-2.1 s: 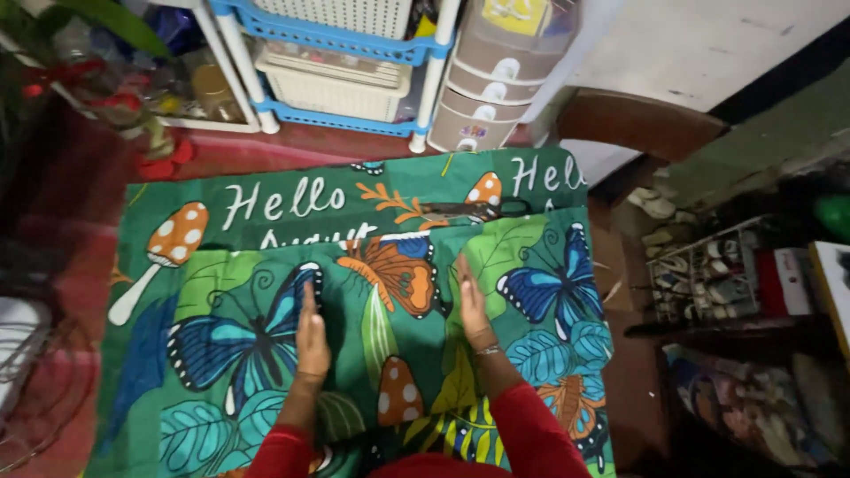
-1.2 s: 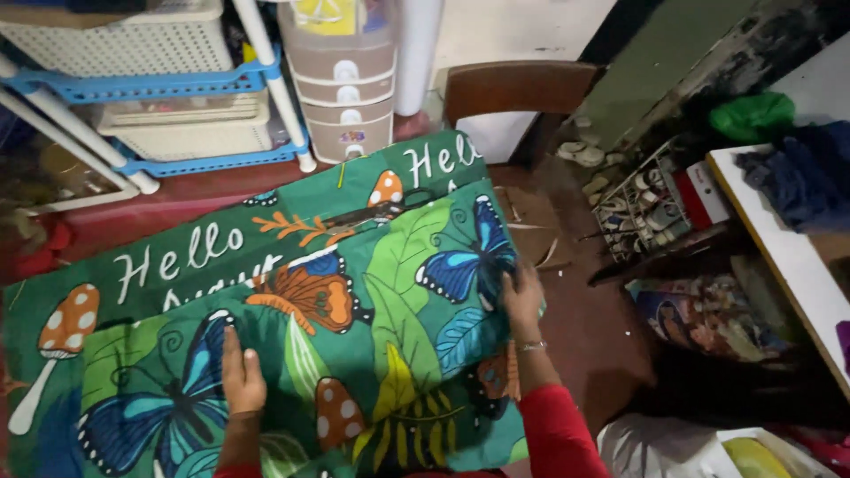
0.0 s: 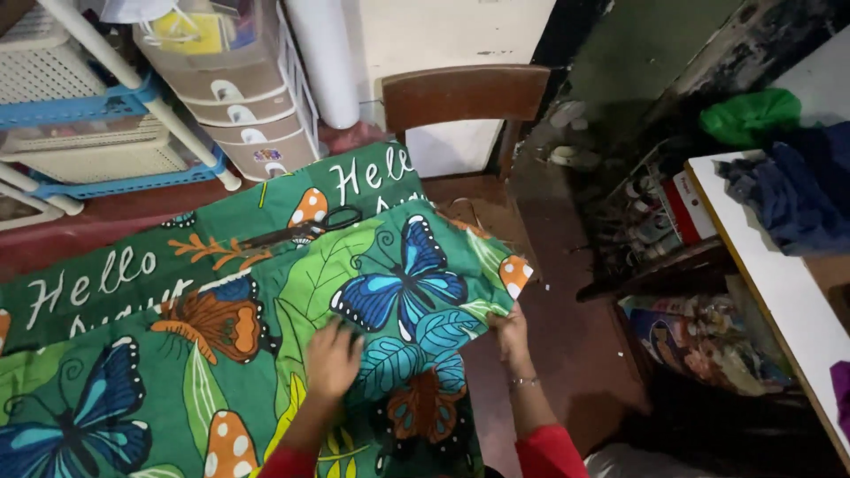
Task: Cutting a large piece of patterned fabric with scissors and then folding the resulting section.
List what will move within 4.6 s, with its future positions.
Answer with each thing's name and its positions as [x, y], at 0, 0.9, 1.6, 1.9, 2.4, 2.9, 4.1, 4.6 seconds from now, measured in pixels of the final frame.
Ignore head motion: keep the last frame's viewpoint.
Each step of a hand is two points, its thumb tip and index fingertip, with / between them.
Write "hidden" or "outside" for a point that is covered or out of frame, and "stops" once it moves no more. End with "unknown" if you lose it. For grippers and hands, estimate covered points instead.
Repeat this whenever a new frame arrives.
folded green butterfly-print fabric strip: [232, 365] [234, 366] [230, 382] [224, 389] [239, 379] [237, 381] [212, 395] [211, 402]
left hand: [364, 337]/[355, 325] [323, 253]/[358, 252] [356, 331]/[331, 305] [357, 335]/[333, 309] [258, 426]/[225, 422] outside unknown
right hand: [483, 313]/[493, 293] [442, 352]/[408, 331] [458, 339]/[450, 307] [455, 349]/[426, 330] [449, 303]/[449, 289] [433, 335]/[436, 316] [469, 289]/[457, 288] [493, 330]/[500, 307]

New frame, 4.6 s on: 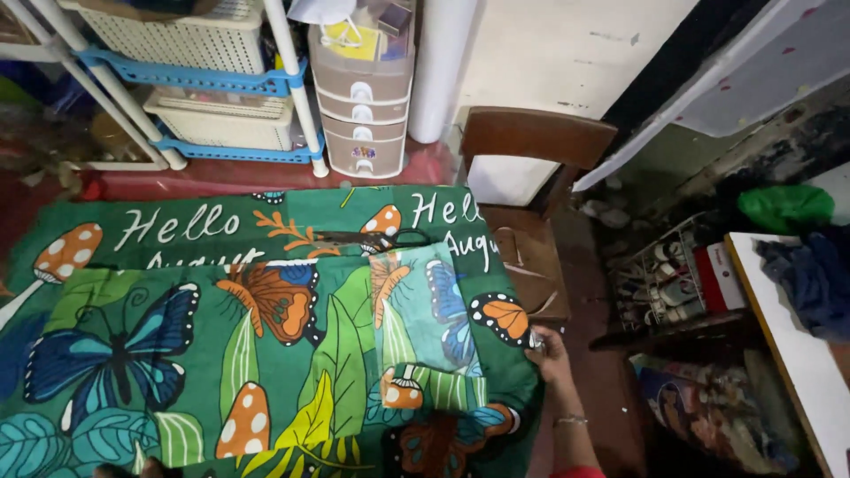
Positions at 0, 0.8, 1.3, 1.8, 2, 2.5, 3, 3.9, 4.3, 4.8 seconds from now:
folded green butterfly-print fabric strip: [252, 358] [229, 363] [243, 365] [260, 370] [250, 367] stops
right hand: [524, 347]/[535, 326] [449, 359]/[453, 355] [472, 363]/[482, 364] [476, 350]/[486, 328] [457, 350]/[481, 335] [402, 390]/[407, 366] [322, 286]/[328, 268] [315, 345]/[324, 319] [443, 435]/[446, 391] [442, 421]/[443, 396]

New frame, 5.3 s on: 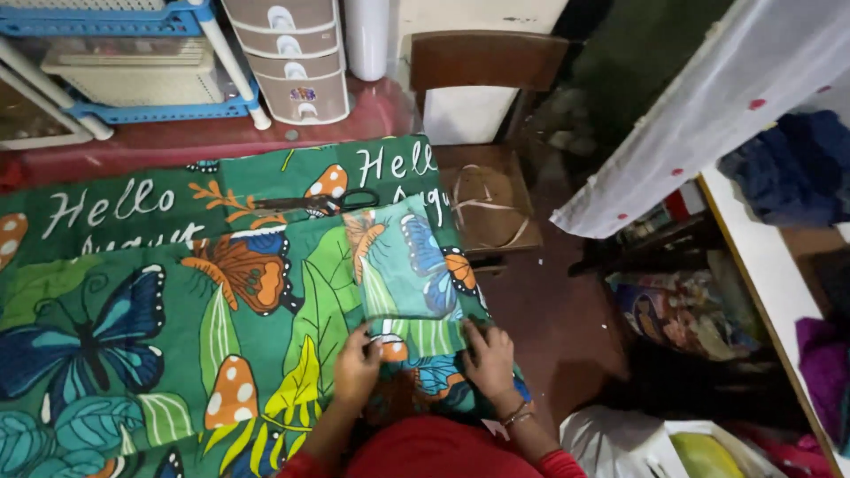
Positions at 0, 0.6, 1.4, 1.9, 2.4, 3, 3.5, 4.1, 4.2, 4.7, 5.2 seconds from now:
left hand: [380, 341]/[370, 323] [374, 295]/[363, 281] [371, 282]/[363, 253] [363, 271]/[361, 251] [404, 319]/[388, 293] [387, 359]/[369, 334] [386, 374]/[376, 357] [421, 377]/[421, 340] [422, 377]/[422, 341] [421, 376]/[422, 343] [403, 360]/[394, 326]
right hand: [465, 348]/[465, 317] [452, 368]/[452, 336] [407, 209]/[400, 199] [413, 210]/[414, 210] [423, 208]/[425, 200] [440, 299]/[445, 300] [458, 353]/[454, 322] [396, 283]/[394, 252] [397, 271]/[409, 239] [400, 236]/[410, 203] [406, 261]/[403, 238]

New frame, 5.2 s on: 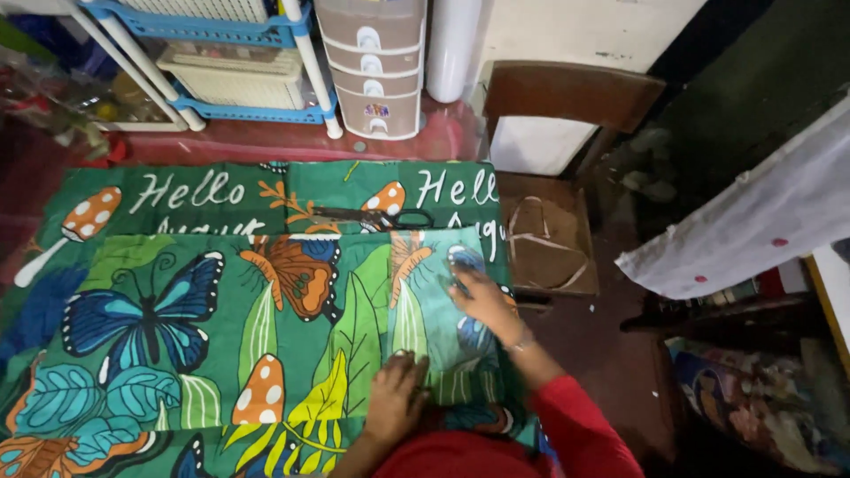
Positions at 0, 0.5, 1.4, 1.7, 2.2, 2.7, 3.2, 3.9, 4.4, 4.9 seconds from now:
left hand: [429, 393]/[426, 356] [411, 388]/[403, 377] [429, 386]/[412, 344] [432, 391]/[413, 344] [432, 389]/[411, 342] [433, 392]/[396, 340] [429, 387]/[405, 341] [424, 378]/[410, 339] [425, 379]/[411, 340] [404, 329]/[394, 299]
right hand: [450, 289]/[451, 264] [489, 378]/[485, 369] [434, 335]/[443, 299] [441, 337]/[455, 298] [473, 305]/[477, 285] [475, 240]/[482, 244] [481, 241]/[485, 243] [445, 305]/[462, 269] [442, 328]/[452, 293] [452, 370]/[456, 328]

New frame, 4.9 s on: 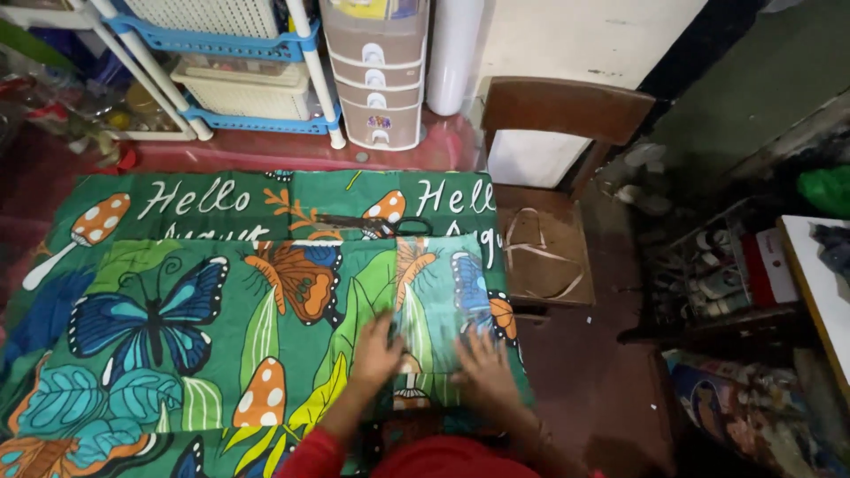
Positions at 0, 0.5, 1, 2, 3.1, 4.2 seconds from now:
scissors with black and pink handles: [377, 226] [377, 226] [377, 226] [376, 225] [409, 191] [409, 191]
left hand: [403, 336]/[393, 307] [400, 280]/[408, 266] [395, 287]/[399, 262] [423, 297]/[409, 270] [398, 255]/[388, 252] [428, 291]/[425, 262]
right hand: [450, 378]/[454, 336] [440, 399]/[435, 365] [427, 298]/[426, 268] [391, 245]/[398, 225] [430, 277]/[430, 251] [440, 263]/[446, 238]

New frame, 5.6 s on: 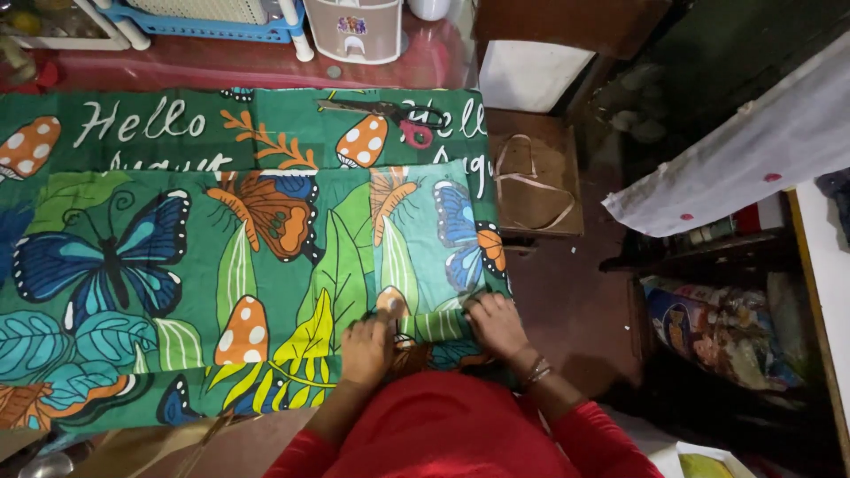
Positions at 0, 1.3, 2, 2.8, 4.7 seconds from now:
left hand: [394, 328]/[384, 325] [437, 336]/[441, 306] [437, 335]/[441, 301] [433, 345]/[432, 304] unknown
right hand: [461, 314]/[470, 311] [381, 217]/[388, 185] [381, 248]/[374, 218] [415, 271]/[417, 239] [522, 273]/[538, 277]

